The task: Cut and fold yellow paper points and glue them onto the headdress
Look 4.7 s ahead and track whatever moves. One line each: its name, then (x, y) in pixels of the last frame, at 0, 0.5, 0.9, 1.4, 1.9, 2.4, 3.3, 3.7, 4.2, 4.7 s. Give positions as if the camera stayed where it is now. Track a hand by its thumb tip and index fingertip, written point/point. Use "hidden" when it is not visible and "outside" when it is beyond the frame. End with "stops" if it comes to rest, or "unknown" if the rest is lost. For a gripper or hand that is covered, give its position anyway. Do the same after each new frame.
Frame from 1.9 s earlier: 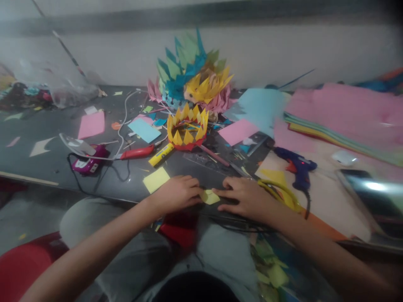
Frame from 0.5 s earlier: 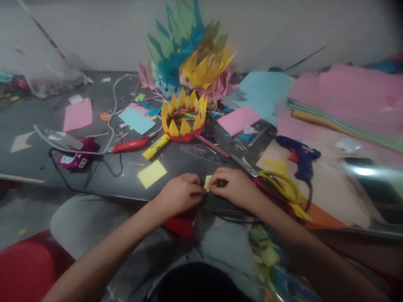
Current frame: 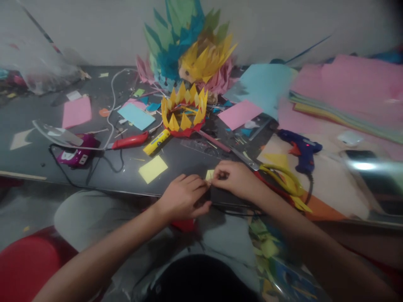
left hand: (210, 202)/(209, 189) (210, 198)/(209, 189) (211, 200)/(211, 185) (210, 199)/(212, 185) (212, 197)/(210, 187) (205, 186)/(208, 179) (199, 177)/(203, 179) (196, 178)/(199, 178) (197, 184)/(199, 180) (208, 188)/(201, 185)
right hand: (213, 180)/(216, 182) (213, 179)/(218, 180) (212, 177)/(221, 179) (214, 178)/(222, 175) (221, 177)/(221, 176) (214, 177)/(210, 174) (210, 178)/(206, 179) (214, 179)/(207, 180) (215, 179)/(209, 179) (215, 187)/(209, 186)

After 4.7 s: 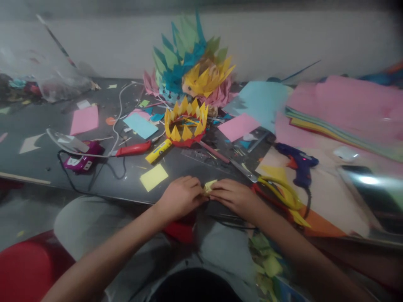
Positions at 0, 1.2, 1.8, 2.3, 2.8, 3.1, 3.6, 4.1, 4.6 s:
small folded yellow paper point: (210, 187) (206, 185) (205, 185) (205, 187) (205, 185) (207, 184) (205, 185) (202, 171) (202, 171)
yellow paper piece: (154, 177) (154, 177) (154, 177) (154, 177) (154, 177) (154, 177) (154, 177) (163, 176) (199, 194)
left hand: (207, 198)/(200, 195) (202, 196)/(202, 198) (202, 204)/(203, 197) (201, 205)/(198, 200) (203, 206)/(203, 198) (203, 204)/(203, 198) (185, 193)/(188, 187) (161, 178)/(164, 176) (193, 199)/(197, 199)
right hand: (214, 197)/(209, 197) (208, 186)/(210, 191) (205, 185)/(210, 189) (206, 184)/(209, 189) (206, 185)/(209, 189) (207, 186)/(211, 189) (211, 186)/(211, 189) (209, 183)/(204, 183) (210, 199)/(203, 200)

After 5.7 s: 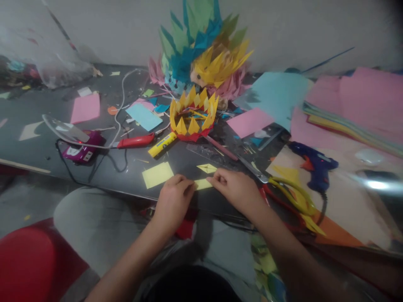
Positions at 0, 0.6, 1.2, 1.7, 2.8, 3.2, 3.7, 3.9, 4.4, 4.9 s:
yellow paper piece: (201, 184) (201, 183) (201, 182) (203, 182) (207, 193) (214, 189) (211, 191) stops
left hand: (193, 184)/(195, 188) (193, 182)/(194, 184) (191, 180)/(193, 183) (192, 186)/(192, 187) (194, 183)/(200, 188) (203, 185)/(203, 180) (202, 180)/(199, 185) (200, 181)/(200, 184) (203, 190)/(206, 187) (204, 192)/(206, 188)
right hand: (209, 178)/(217, 185) (209, 178)/(216, 184) (210, 177)/(217, 184) (203, 194)/(198, 187) (210, 182)/(208, 177) (212, 179)/(211, 181) (217, 182)/(217, 186) (216, 182)/(213, 184) (219, 191)/(210, 185) (218, 190)/(209, 185)

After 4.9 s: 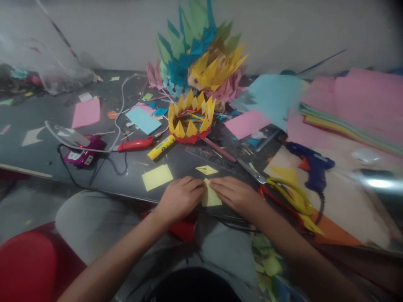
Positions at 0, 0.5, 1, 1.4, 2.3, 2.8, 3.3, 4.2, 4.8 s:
yellow paper piece: (210, 195) (211, 194) (211, 198) (212, 196) (218, 193) (215, 188) (213, 201) (216, 203) (217, 203)
left hand: (202, 193)/(204, 189) (203, 194)/(204, 191) (203, 194)/(207, 186) (205, 203)/(209, 189) (210, 193)/(215, 185) (208, 189)/(205, 185) (208, 189)/(203, 194) (210, 196)/(210, 196) (210, 204)/(212, 201)
right hand: (217, 191)/(208, 186) (217, 192)/(207, 186) (216, 193)/(210, 188) (216, 191)/(210, 187) (220, 197)/(220, 195) (223, 200)/(220, 198) (220, 197)/(220, 197) (224, 199)/(216, 195) (224, 201)/(215, 197)

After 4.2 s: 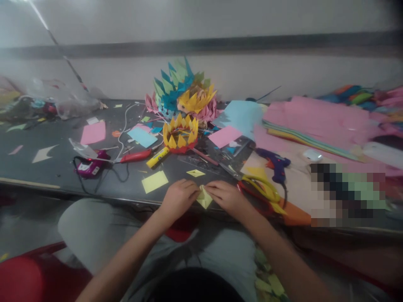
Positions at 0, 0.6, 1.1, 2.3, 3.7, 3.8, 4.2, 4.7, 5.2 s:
left hand: (199, 192)/(199, 193) (199, 198)/(201, 196) (199, 199)/(201, 195) (197, 197)/(199, 195) (199, 215)/(202, 196) (200, 217)/(202, 194) (201, 223)/(201, 194) (207, 223)/(203, 197) (196, 212)/(198, 199)

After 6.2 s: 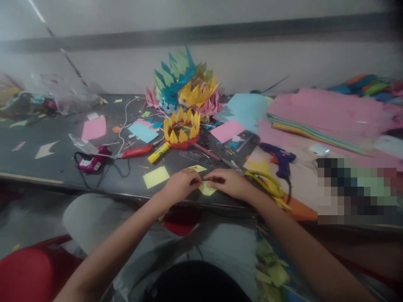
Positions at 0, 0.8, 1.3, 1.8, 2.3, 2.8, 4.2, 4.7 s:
left hand: (199, 182)/(201, 184) (197, 186)/(199, 188) (197, 186)/(199, 188) (197, 188)/(198, 188) (197, 192)/(196, 190) (200, 189)/(198, 189) (204, 191)/(206, 187) (202, 192)/(202, 192)
right hand: (207, 183)/(204, 181) (209, 184)/(204, 184) (212, 186)/(205, 187) (212, 186)/(205, 188) (213, 185)/(205, 185) (213, 184)/(207, 185) stops

